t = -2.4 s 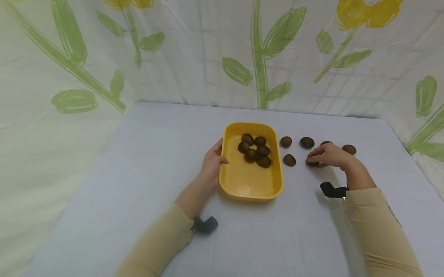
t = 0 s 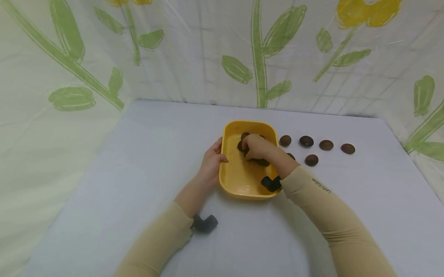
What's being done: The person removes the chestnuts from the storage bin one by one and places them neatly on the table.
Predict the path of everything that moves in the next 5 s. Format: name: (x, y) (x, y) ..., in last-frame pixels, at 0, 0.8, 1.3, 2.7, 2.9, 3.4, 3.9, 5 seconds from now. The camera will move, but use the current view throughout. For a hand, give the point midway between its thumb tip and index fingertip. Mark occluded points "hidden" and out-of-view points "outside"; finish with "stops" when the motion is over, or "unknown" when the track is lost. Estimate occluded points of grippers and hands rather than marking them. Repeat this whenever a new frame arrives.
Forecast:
brown chestnut: (248, 153) (247, 150) (265, 144) (333, 161) stops
right hand: (242, 155) (241, 155) (259, 147) (326, 161) (325, 161) (328, 152) (295, 137) (233, 141)

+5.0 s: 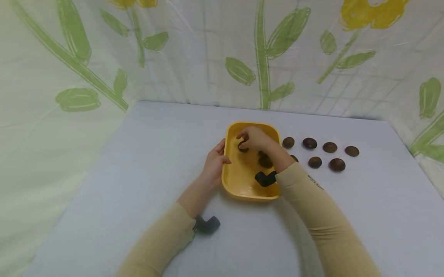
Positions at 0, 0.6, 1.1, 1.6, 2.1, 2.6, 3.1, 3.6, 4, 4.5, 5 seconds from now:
brown chestnut: (243, 146) (239, 147) (242, 143) (272, 135) (317, 135) (354, 149) (359, 164) stops
right hand: (236, 142) (234, 152) (235, 148) (264, 136) (310, 133) (351, 147) (354, 162) (354, 164) (369, 161) (333, 130) (279, 122)

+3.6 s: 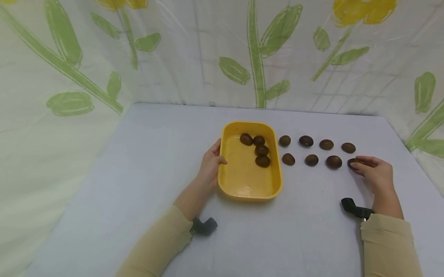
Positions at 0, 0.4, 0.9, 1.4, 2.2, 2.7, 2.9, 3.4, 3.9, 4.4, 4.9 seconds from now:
brown chestnut: (246, 138) (246, 138) (246, 138) (246, 138) (245, 138) (240, 142) (239, 142) (241, 141) (257, 140) (281, 144) (294, 164)
right hand: (351, 161) (365, 157) (328, 127) (274, 120) (238, 137) (236, 144) (236, 145) (236, 142) (251, 141) (275, 146) (288, 165)

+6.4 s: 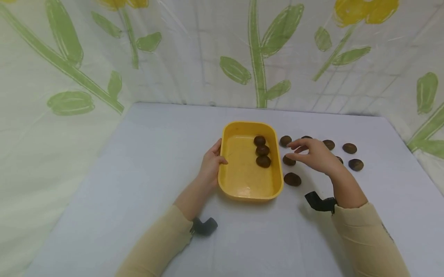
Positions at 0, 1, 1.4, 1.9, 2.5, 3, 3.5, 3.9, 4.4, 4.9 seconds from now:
brown chestnut: (263, 162) (256, 161) (245, 158) (248, 154) (288, 151) (312, 171) (316, 178) stops
right hand: (284, 152) (243, 156) (240, 163) (241, 159) (281, 153) (304, 173) (308, 180) (308, 182) (303, 162) (250, 141)

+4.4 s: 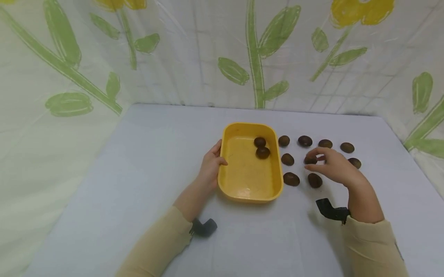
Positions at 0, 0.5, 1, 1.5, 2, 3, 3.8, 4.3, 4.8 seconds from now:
brown chestnut: (263, 152) (263, 152) (263, 152) (253, 152) (243, 152) (303, 150) (337, 176) (337, 181) (338, 182)
right hand: (302, 162) (248, 141) (243, 150) (247, 152) (239, 159) (293, 150) (329, 176) (329, 182) (329, 162)

